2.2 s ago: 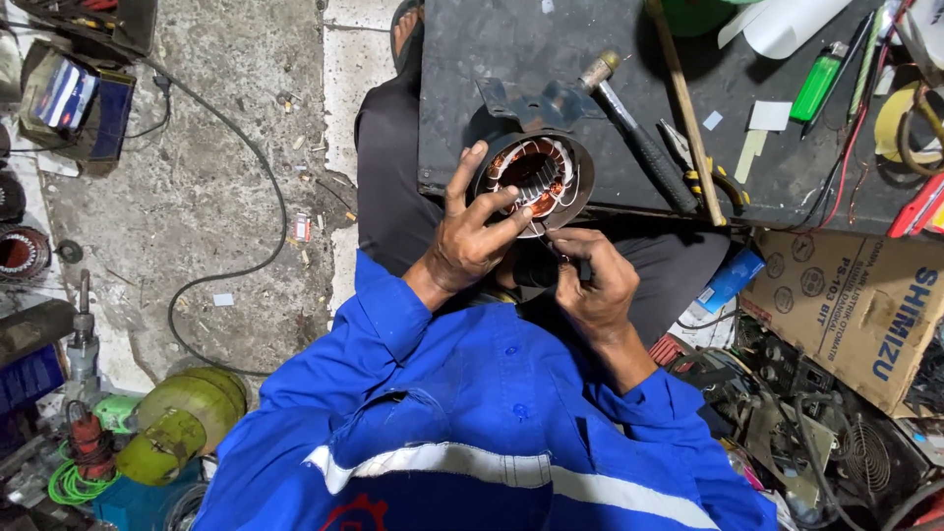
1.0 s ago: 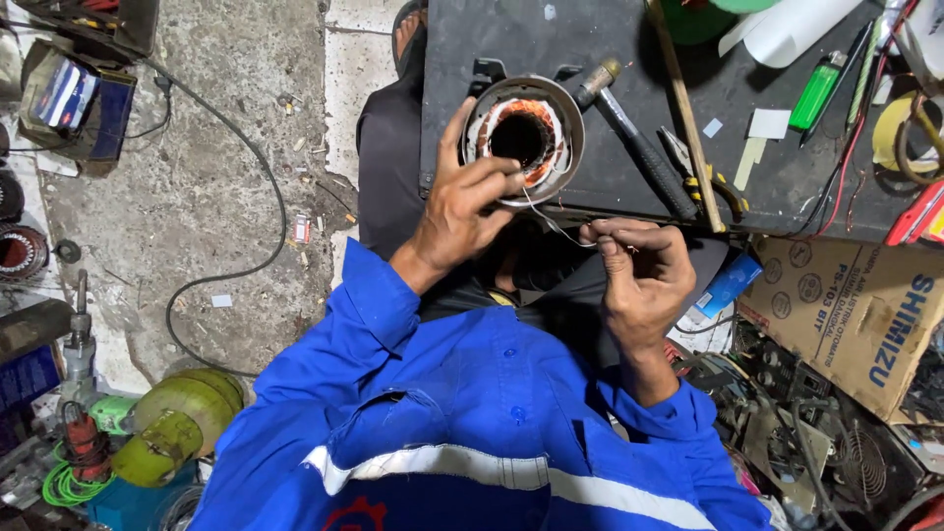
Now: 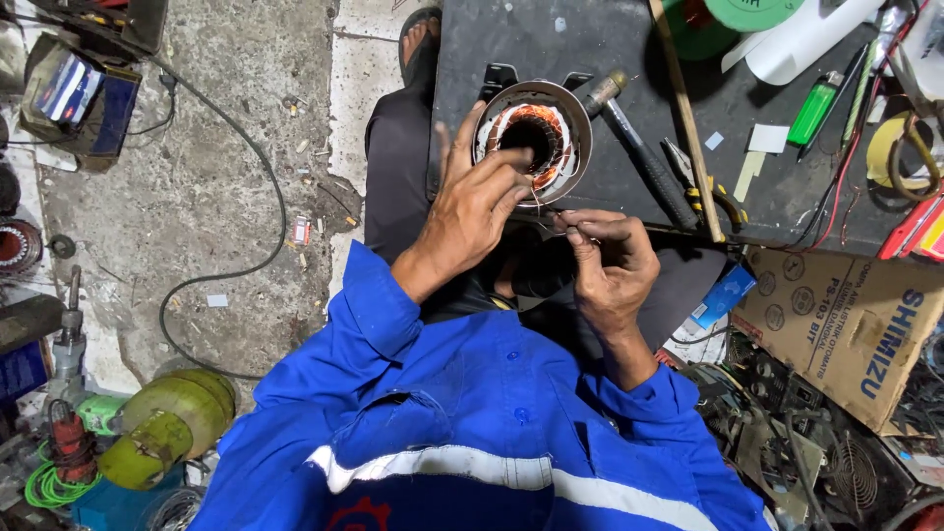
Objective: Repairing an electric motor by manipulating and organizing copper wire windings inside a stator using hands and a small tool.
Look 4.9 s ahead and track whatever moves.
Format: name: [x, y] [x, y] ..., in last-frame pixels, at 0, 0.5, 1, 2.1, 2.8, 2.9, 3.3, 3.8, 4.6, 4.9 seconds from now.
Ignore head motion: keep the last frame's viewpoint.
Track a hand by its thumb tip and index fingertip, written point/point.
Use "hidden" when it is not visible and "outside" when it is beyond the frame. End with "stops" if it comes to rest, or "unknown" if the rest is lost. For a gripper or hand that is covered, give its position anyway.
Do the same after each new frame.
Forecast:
wire needle with white string: [546, 212] [551, 220] [547, 223] [541, 193] [538, 206] [538, 207] [553, 228] [547, 219] [586, 193] [583, 190]
left hand: [531, 189]/[525, 188] [535, 197]/[527, 194] [537, 186]/[528, 186] [540, 184]/[528, 191] [539, 183]/[526, 189] [539, 183]/[525, 191] [538, 181]/[525, 187] [536, 183]/[528, 188] [530, 214]/[520, 192] [532, 210]/[519, 201]
right hand: [575, 224]/[583, 232] [574, 234]/[584, 241] [565, 234]/[573, 242] [546, 211]/[541, 196] [548, 214]/[550, 214] [551, 222]/[551, 217] [577, 247]/[577, 242] [561, 238]/[552, 236] [600, 177]/[598, 183] [588, 170]/[588, 179]

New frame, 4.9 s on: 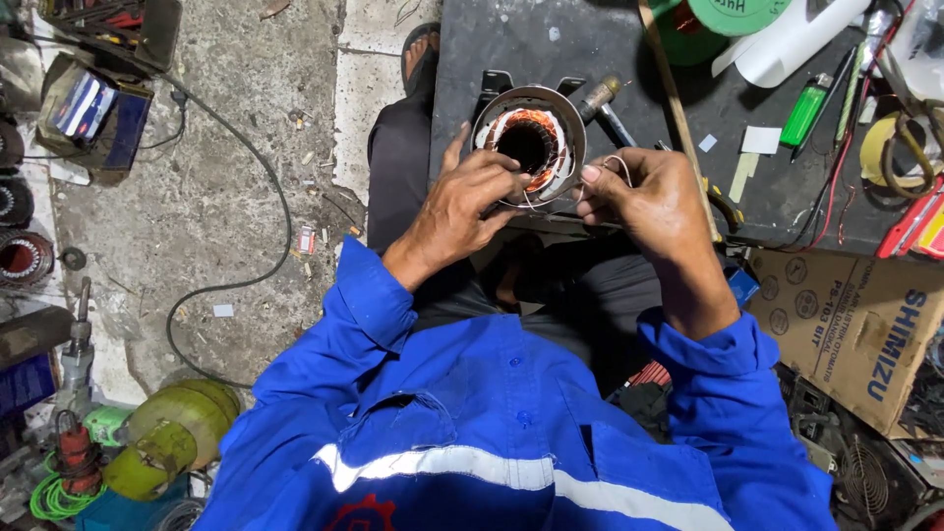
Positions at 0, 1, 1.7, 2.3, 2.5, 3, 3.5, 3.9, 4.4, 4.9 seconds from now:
motor stator with copper windings: [528, 143] [533, 173] [534, 181] [536, 185] stops
wire needle with white string: [578, 189] [553, 241] [547, 243] [551, 244] [557, 248] [558, 253] [571, 254] [562, 243] stops
left hand: [528, 209]/[515, 200] [526, 238]/[525, 239] [528, 242]/[527, 245] [530, 246]/[527, 247] [530, 247]/[527, 248] stops
right hand: [582, 169]/[583, 178] [562, 248]/[553, 244] [549, 265]/[544, 255] [553, 273]/[552, 255] [571, 258]/[561, 251] [565, 256]/[561, 254] [591, 245]/[592, 246] [577, 239]/[571, 241] [572, 258]/[561, 249] [563, 265]/[560, 250]

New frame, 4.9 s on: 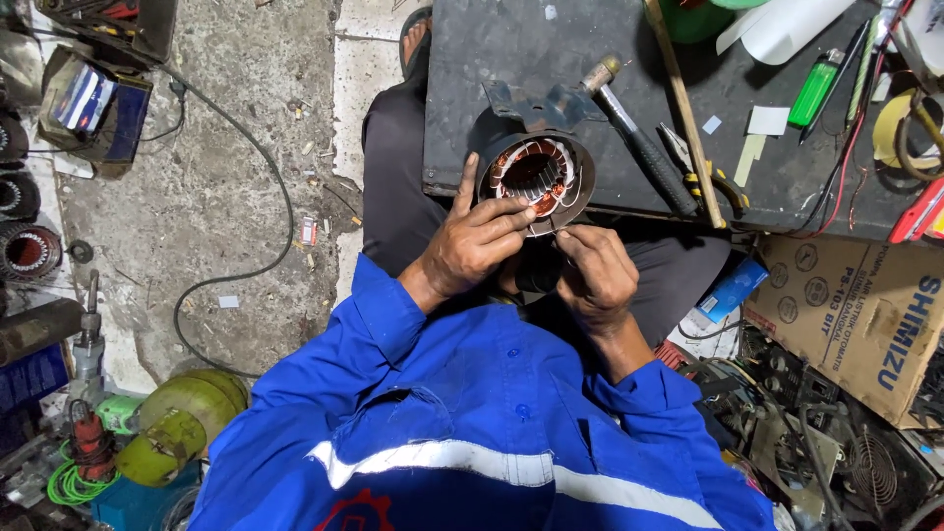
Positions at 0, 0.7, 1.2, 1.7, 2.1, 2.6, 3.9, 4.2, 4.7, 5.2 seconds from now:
motor stator with copper windings: [535, 173] [541, 177] [543, 177] [523, 131] stops
wire needle with white string: [553, 229] [553, 229] [548, 231] [564, 210] [548, 201] [532, 199] [532, 192] [518, 179] [527, 189] [521, 233]
left hand: [530, 239]/[527, 238] [534, 239]/[526, 242] [537, 243]/[527, 246] [521, 187]/[512, 196] [510, 169]/[520, 166] [520, 168]/[511, 172] [505, 162]/[506, 175] [513, 164]/[506, 171] [512, 161]/[504, 173] [503, 169]/[503, 178]
right hand: [559, 253]/[556, 237] [565, 238]/[559, 233] [556, 234]/[553, 235] [600, 213]/[596, 211] [572, 207]/[574, 199] [540, 204]/[550, 188] [558, 216]/[548, 198] [526, 205]/[514, 187] [527, 228]/[524, 202] [688, 143]/[706, 124]

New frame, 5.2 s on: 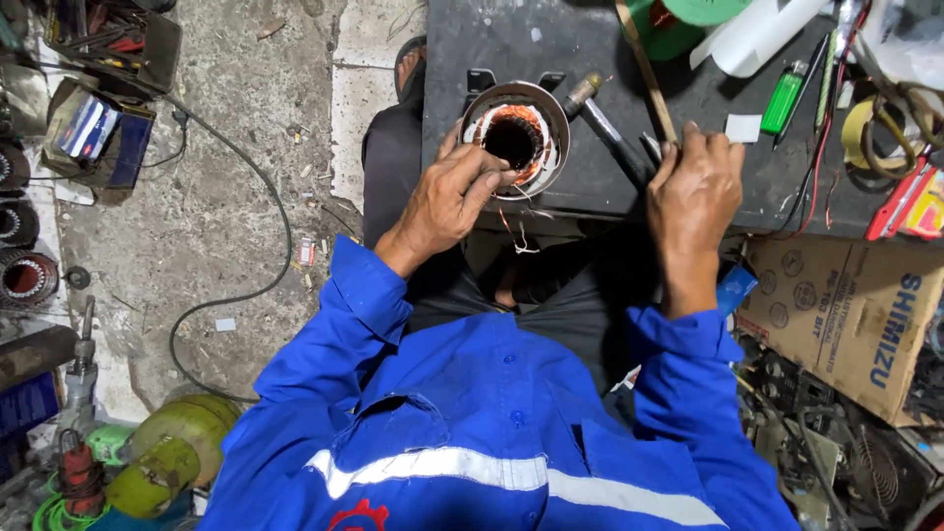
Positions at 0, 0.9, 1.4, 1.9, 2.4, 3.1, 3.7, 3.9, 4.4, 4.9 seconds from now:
long wooden stick: [661, 111] [737, 173] [678, 217] [677, 261] [716, 210] [713, 210] [690, 197] [709, 204] [732, 160] [717, 134]
right hand: [670, 148]/[685, 130] [627, 169]/[635, 168] [551, 194]/[563, 200] [560, 201]/[558, 213] [554, 190]/[559, 200] [554, 190]/[555, 197] [562, 183]/[568, 192] [560, 183]/[574, 197] [564, 179]/[568, 186] [558, 176]/[562, 175]

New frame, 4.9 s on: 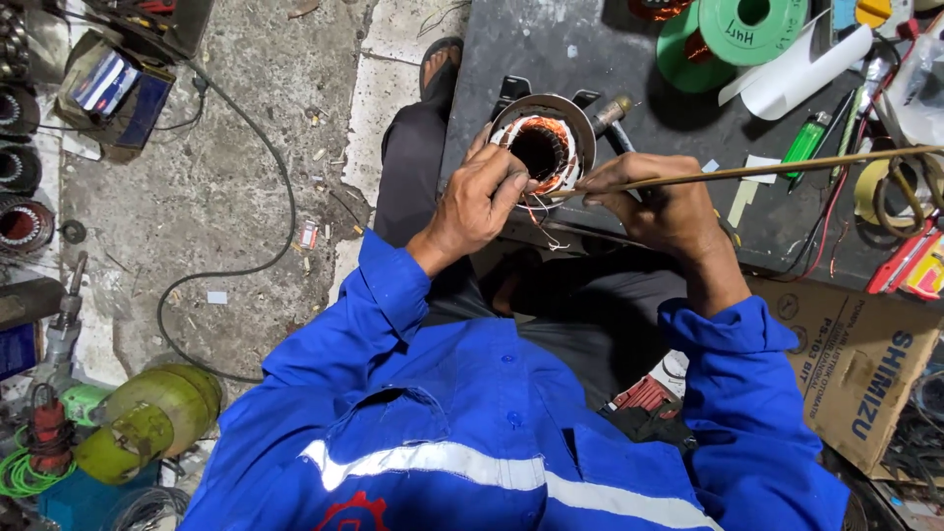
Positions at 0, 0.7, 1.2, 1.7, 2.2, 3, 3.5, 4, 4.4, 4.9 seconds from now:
motor stator with copper windings: [540, 150] [538, 152] [539, 151] [539, 152] [537, 151] [538, 152] [538, 150] [538, 149] [538, 169] [543, 186]
long wooden stick: [745, 173] [644, 101] [653, 133] stops
wire needle with white string: [541, 230] [544, 230] [546, 227] [534, 187] [533, 206] [567, 236] [570, 214] [543, 209] [546, 239] [542, 254]
left hand: [526, 176]/[524, 186] [528, 174]/[525, 186] [528, 174]/[524, 183] [525, 175]/[521, 181] [527, 174]/[521, 184] [533, 221]/[524, 189] [527, 212]/[527, 193] [531, 208]/[526, 210] [531, 234]/[531, 235] [533, 246]/[531, 252]
right hand: [580, 193]/[585, 192] [644, 187]/[657, 189] [635, 177]/[631, 167] [534, 210]/[526, 195] [537, 239]/[530, 224] [609, 211]/[604, 213] [583, 184]/[582, 190] [550, 213]/[556, 207] [547, 241]/[543, 242] [545, 264]/[543, 270]

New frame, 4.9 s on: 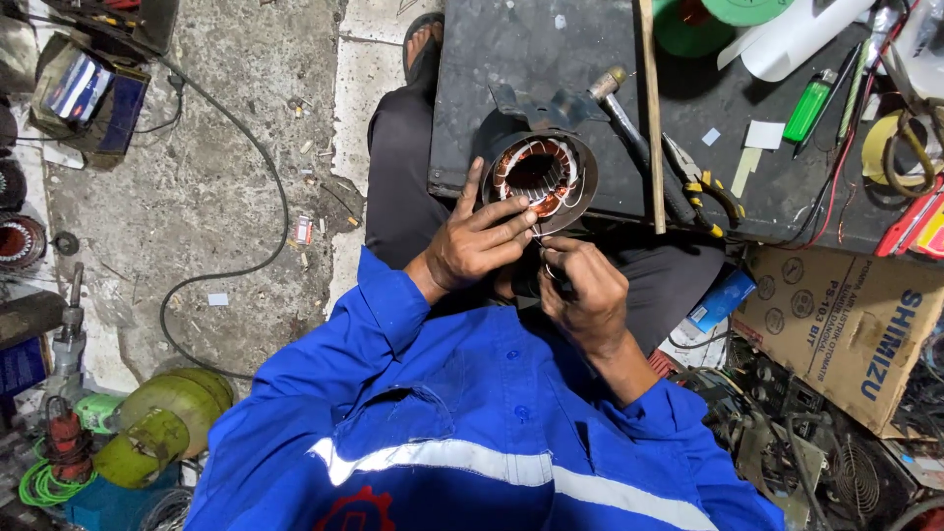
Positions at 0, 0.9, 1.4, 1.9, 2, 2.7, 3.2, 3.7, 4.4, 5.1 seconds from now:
motor stator with copper windings: [538, 171] [540, 173] [540, 174] [538, 169] [537, 169] [526, 133] stops
wire needle with white string: [541, 243] [545, 246] [549, 246] [555, 249] [556, 249] [554, 217] [542, 211] [527, 195] [533, 198] [570, 177]
left hand: [532, 235]/[530, 241] [534, 237]/[531, 240] [534, 239]/[532, 240] [534, 237]/[530, 237] [533, 238]/[531, 238] [516, 180]/[518, 181] [525, 176]/[517, 183] [527, 168]/[516, 171] [528, 180]/[523, 175] [522, 199]/[521, 188]
right hand: [545, 253]/[543, 259] [553, 244]/[550, 258] [555, 241]/[555, 253] [558, 246]/[563, 256] [558, 242]/[565, 254] [585, 206]/[598, 222] [555, 215]/[568, 228] [532, 239]/[547, 247] [544, 234]/[535, 229] [567, 162]/[586, 174]

